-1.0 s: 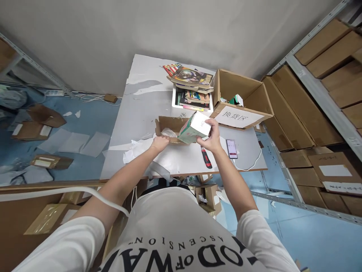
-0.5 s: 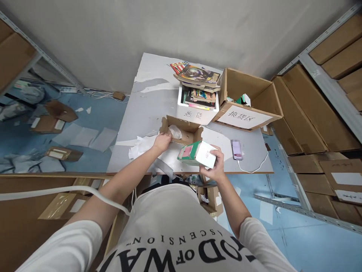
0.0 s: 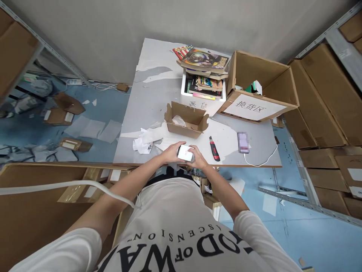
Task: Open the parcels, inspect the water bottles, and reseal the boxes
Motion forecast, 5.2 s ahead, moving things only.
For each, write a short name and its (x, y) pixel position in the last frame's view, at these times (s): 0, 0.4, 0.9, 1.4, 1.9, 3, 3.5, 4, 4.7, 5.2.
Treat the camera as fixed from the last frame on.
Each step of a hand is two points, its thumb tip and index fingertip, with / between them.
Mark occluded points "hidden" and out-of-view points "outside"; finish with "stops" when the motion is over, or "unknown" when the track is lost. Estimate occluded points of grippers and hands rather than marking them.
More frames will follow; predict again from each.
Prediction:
pink water bottle: hidden hidden hidden hidden hidden (192, 140) (195, 111) (193, 115) (202, 112) (204, 118)
left hand: (183, 163)/(185, 143) (187, 160)/(188, 147) (188, 159)/(187, 145) (189, 159)/(185, 140) (188, 160)/(188, 142) (188, 158)/(186, 137) (189, 147)/(172, 120) (191, 142)/(184, 128) (197, 142)/(187, 129) (182, 139)/(195, 137)
right hand: (189, 161)/(188, 150) (184, 161)/(181, 152) (196, 156)/(190, 155) (195, 151)/(190, 145) (193, 155)/(187, 144) (197, 137)/(188, 123) (209, 87)/(207, 86) (214, 89)/(204, 88) (215, 92)/(215, 83) (232, 99)/(221, 84)

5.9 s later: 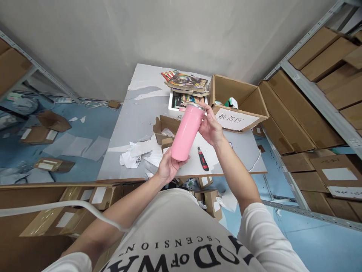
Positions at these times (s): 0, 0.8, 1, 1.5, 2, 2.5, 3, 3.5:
green and white bottle carton: (171, 157) (171, 157) (171, 157) (172, 158) (177, 164) (174, 163) (174, 162) (176, 160)
pink water bottle: (187, 132) (188, 136) (196, 126) (176, 137) (181, 154) (176, 160) (175, 162) hidden
left hand: (172, 150)/(179, 147) (174, 150)/(186, 153) (166, 155)/(165, 152) (169, 162)/(173, 158) (174, 167)/(180, 167) (170, 169)/(176, 169) (174, 168)/(176, 160) (174, 164)/(174, 159)
right hand: (209, 116)/(199, 104) (195, 123)/(199, 115) (204, 121)/(209, 113) (183, 139)/(192, 131) (182, 162)/(187, 154) (178, 166)/(178, 163) (181, 169)/(179, 162) (185, 162)/(190, 150)

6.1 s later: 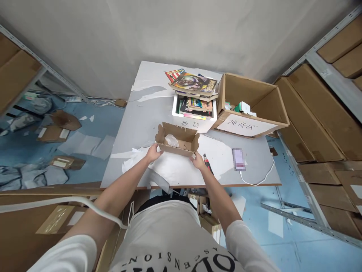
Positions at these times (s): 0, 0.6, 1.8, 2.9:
opened brown cardboard shipping box: (177, 141) (178, 160) (178, 168) (172, 169)
red and black utility knife: (208, 162) (208, 162) (207, 164) (175, 164)
left hand: (163, 150)/(162, 144) (159, 162)/(161, 159) (166, 166)/(165, 166) (162, 176)/(169, 171)
right hand: (193, 155)/(193, 149) (198, 164)/(195, 163) (202, 166)/(204, 168) (182, 168)/(169, 164)

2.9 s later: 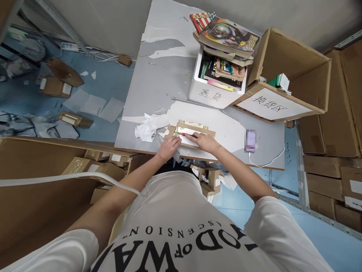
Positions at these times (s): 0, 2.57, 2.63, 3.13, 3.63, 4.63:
opened brown cardboard shipping box: (191, 139) (193, 139) (195, 139) (210, 168) (222, 194) hidden
red and black utility knife: (191, 135) (224, 145) stops
crumpled white paper: (147, 128) (166, 135) (168, 136) (193, 147) (215, 182) hidden
left hand: (176, 145)/(182, 141) (168, 136)/(167, 135) (174, 137)/(173, 136) (198, 149)/(196, 147) (217, 176)/(212, 180) (165, 137)/(166, 132)
right hand: (198, 140)/(185, 134) (206, 143)/(212, 136) (209, 143)/(213, 137) unknown

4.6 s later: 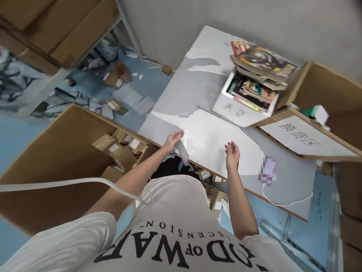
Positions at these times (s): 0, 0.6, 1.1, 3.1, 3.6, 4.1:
sealed brown parcel with white label: hidden hidden hidden (104, 146) (70, 156) (77, 174)
left hand: (181, 134)/(184, 132) (110, 157)/(117, 153) (73, 178)/(85, 174) unknown
right hand: (229, 146)/(232, 142) (159, 134)/(163, 127) (107, 147)/(110, 138) (109, 142)/(115, 138) (83, 146)/(94, 143) (105, 164)/(112, 157)

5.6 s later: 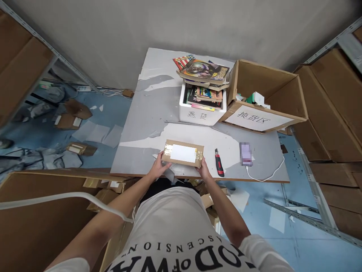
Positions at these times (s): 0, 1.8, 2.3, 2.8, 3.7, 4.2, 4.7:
left hand: (171, 164)/(166, 152) (163, 169)/(165, 164) (162, 156)/(163, 157) (162, 166)/(162, 159) (161, 158)/(164, 158) (164, 166)/(163, 156) (164, 151)/(163, 157)
right hand: (204, 158)/(200, 152) (191, 176)/(194, 167) (196, 158)/(197, 163) (194, 170)/(196, 162) (198, 162)/(195, 162) (192, 171)/(195, 160) (198, 156)/(196, 156)

